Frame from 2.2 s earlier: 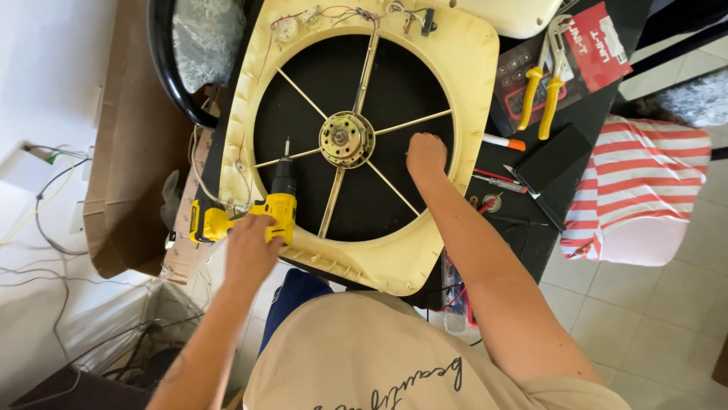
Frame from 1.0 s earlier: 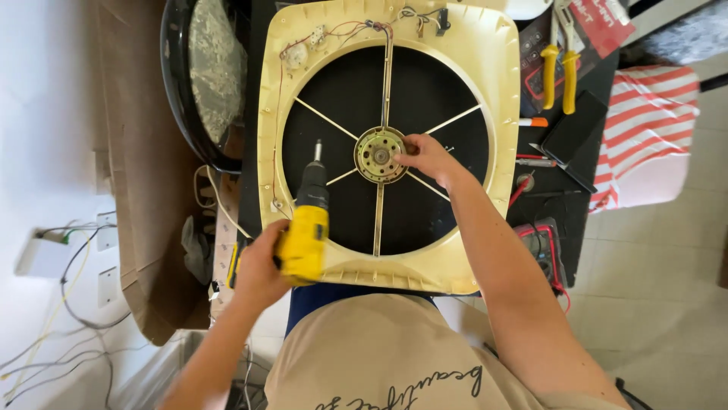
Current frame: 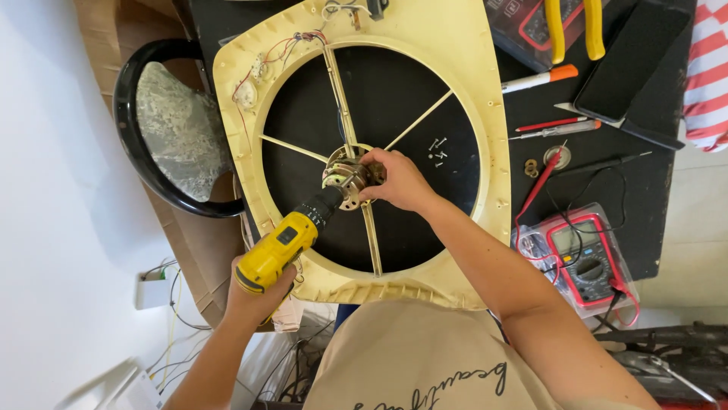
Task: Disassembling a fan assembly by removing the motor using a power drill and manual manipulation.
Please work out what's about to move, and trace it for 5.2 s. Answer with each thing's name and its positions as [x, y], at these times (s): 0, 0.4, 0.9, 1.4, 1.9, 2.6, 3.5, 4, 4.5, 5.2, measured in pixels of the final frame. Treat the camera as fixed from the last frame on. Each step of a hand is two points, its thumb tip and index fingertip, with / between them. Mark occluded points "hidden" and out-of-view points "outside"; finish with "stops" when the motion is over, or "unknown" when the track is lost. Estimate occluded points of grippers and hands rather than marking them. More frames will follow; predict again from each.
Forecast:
yellow cordless drill: [282, 244] [290, 261] [289, 256] [268, 262] [304, 273] [332, 268] [323, 270] stops
long metal screw: hidden hidden hidden hidden hidden hidden hidden hidden [339, 243] [294, 304]
left hand: [297, 270]/[294, 251] [298, 273]/[292, 245] [299, 272]/[290, 246] [283, 279]/[279, 255] [297, 290]/[291, 261] [336, 289]/[317, 257] [356, 174]/[350, 169] [341, 209]/[338, 211] [334, 254]/[330, 255] [288, 309]/[285, 316]
right hand: [357, 198]/[362, 162] [357, 201]/[358, 160] [357, 200]/[357, 162] [363, 170]/[356, 163] [370, 164]/[365, 162] [371, 163]/[367, 164] [368, 160]/[366, 160] [376, 164]/[372, 160] [343, 240]/[337, 232] [300, 301]/[297, 296]

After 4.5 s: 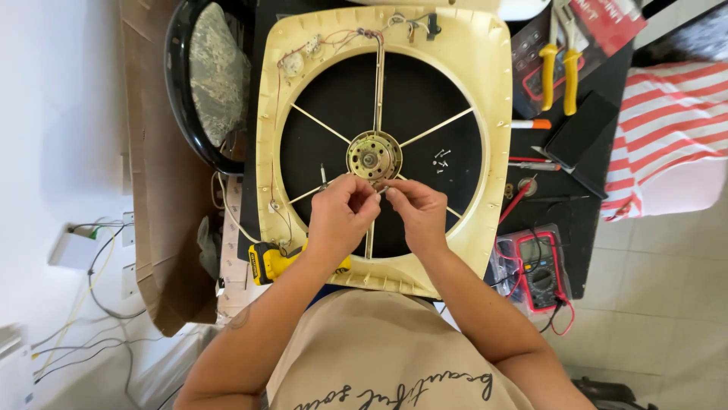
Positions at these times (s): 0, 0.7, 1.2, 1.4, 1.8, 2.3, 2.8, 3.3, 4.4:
yellow cordless drill: [298, 255] [298, 255] [298, 255] [298, 255] [298, 255] [298, 255] [298, 255] [298, 255] [320, 242]
long metal screw: [381, 190] [343, 225] [337, 232] [336, 230] [343, 224] [344, 209] [354, 214] [365, 218] hidden
left hand: [376, 198]/[372, 199] [335, 229]/[333, 234] [322, 240]/[320, 242] [323, 236]/[319, 238] [337, 228]/[330, 230] [337, 212]/[333, 214] [349, 217]/[344, 218] [361, 221]/[357, 224] [310, 273]/[308, 234]
right hand: [383, 190]/[380, 182] [348, 225]/[349, 218] [343, 230]/[344, 226] [344, 227]/[345, 223] [361, 210]/[348, 234] [374, 202]/[372, 172] [358, 212]/[359, 195] [369, 216]/[366, 215] [439, 165]/[442, 162]

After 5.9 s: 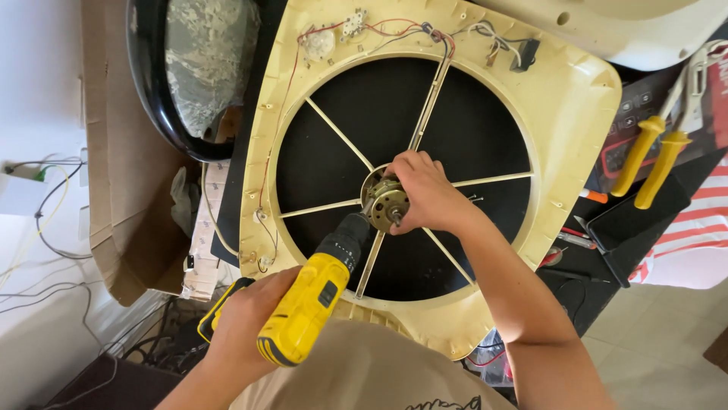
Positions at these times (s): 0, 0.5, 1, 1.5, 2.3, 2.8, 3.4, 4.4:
yellow cordless drill: [305, 301] [329, 304] [331, 299] [316, 283] [312, 281] [309, 282] [296, 294] [312, 283]
left hand: [313, 322]/[308, 273] [332, 327]/[323, 275] [339, 329]/[326, 270] [327, 313]/[315, 260] [294, 295]/[309, 250] [300, 302]/[309, 252] [281, 315]/[286, 276] [306, 302]/[306, 267]
right hand: [392, 236]/[387, 180] [392, 242]/[387, 183] [387, 245]/[384, 185] [386, 244]/[379, 186] [384, 244]/[378, 184] [383, 243]/[381, 183] [403, 170]/[388, 185] [395, 174]/[392, 181]

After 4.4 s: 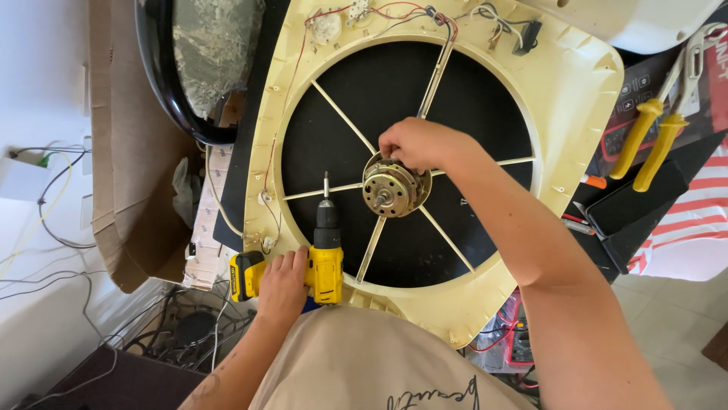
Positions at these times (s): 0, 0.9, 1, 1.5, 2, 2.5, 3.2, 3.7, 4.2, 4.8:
long metal screw: hidden hidden hidden hidden hidden [384, 231] [331, 284] [285, 319] [321, 343] [414, 344]
left hand: [306, 286]/[305, 250] [371, 158]/[378, 165] [373, 157]/[371, 169] [369, 161]/[377, 161] [366, 196]/[364, 191] [372, 244]/[369, 242] [309, 293]/[306, 296] [267, 324]/[264, 328] [310, 345]/[307, 345] [404, 344]/[406, 350]
right hand: [394, 154]/[392, 162] [397, 155]/[395, 156] [397, 154]/[395, 156] [403, 152]/[405, 150] [421, 156]/[419, 152] [397, 227]/[393, 220] [341, 279]/[347, 270] [303, 317]/[302, 308] [337, 340]/[331, 330] [420, 342]/[418, 348]

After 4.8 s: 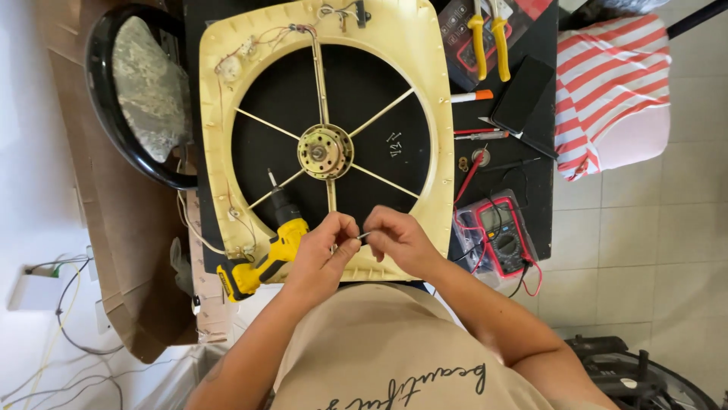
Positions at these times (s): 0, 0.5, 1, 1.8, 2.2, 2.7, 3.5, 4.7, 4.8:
long metal screw: [363, 236] [389, 164] hidden hidden hidden hidden hidden hidden hidden
left hand: [354, 238]/[355, 239] [339, 250]/[332, 243] [303, 276]/[294, 270] [324, 196]/[309, 150] [324, 179]/[325, 130] [317, 177]/[328, 132] stops
right hand: [368, 233]/[370, 241] [391, 162]/[397, 160] [399, 157]/[405, 155] [395, 159]/[402, 144] [344, 178]/[356, 146] [341, 175]/[345, 147] [325, 185]/[338, 132] [326, 178]/[338, 134] [326, 178]/[337, 134]

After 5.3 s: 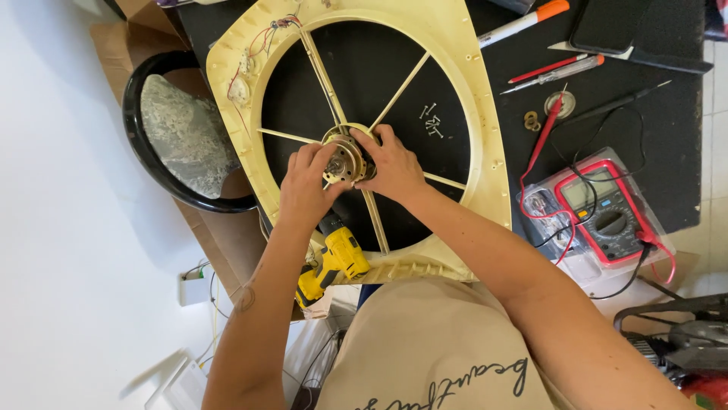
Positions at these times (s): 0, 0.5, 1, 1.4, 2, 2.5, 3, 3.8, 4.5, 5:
small dark washer: hidden hidden hidden hidden [322, 175] [364, 212] [407, 136] hidden hidden hidden
left hand: [346, 187]/[334, 146] [332, 172]/[334, 162] [332, 173]/[334, 163] [327, 175]/[329, 164] [326, 182]/[324, 169] [361, 215]/[360, 205] [350, 233]/[340, 220] [338, 229]/[328, 217] [339, 167]/[333, 160] [337, 168]/[331, 160]
right hand: [359, 189]/[353, 129] [360, 187]/[354, 129] [360, 187]/[354, 129] [360, 188]/[353, 129] [358, 200]/[364, 131] [367, 214]/[368, 210] [411, 133]/[415, 133] [377, 140]/[377, 131] [339, 164]/[339, 159] [337, 166]/[334, 156]

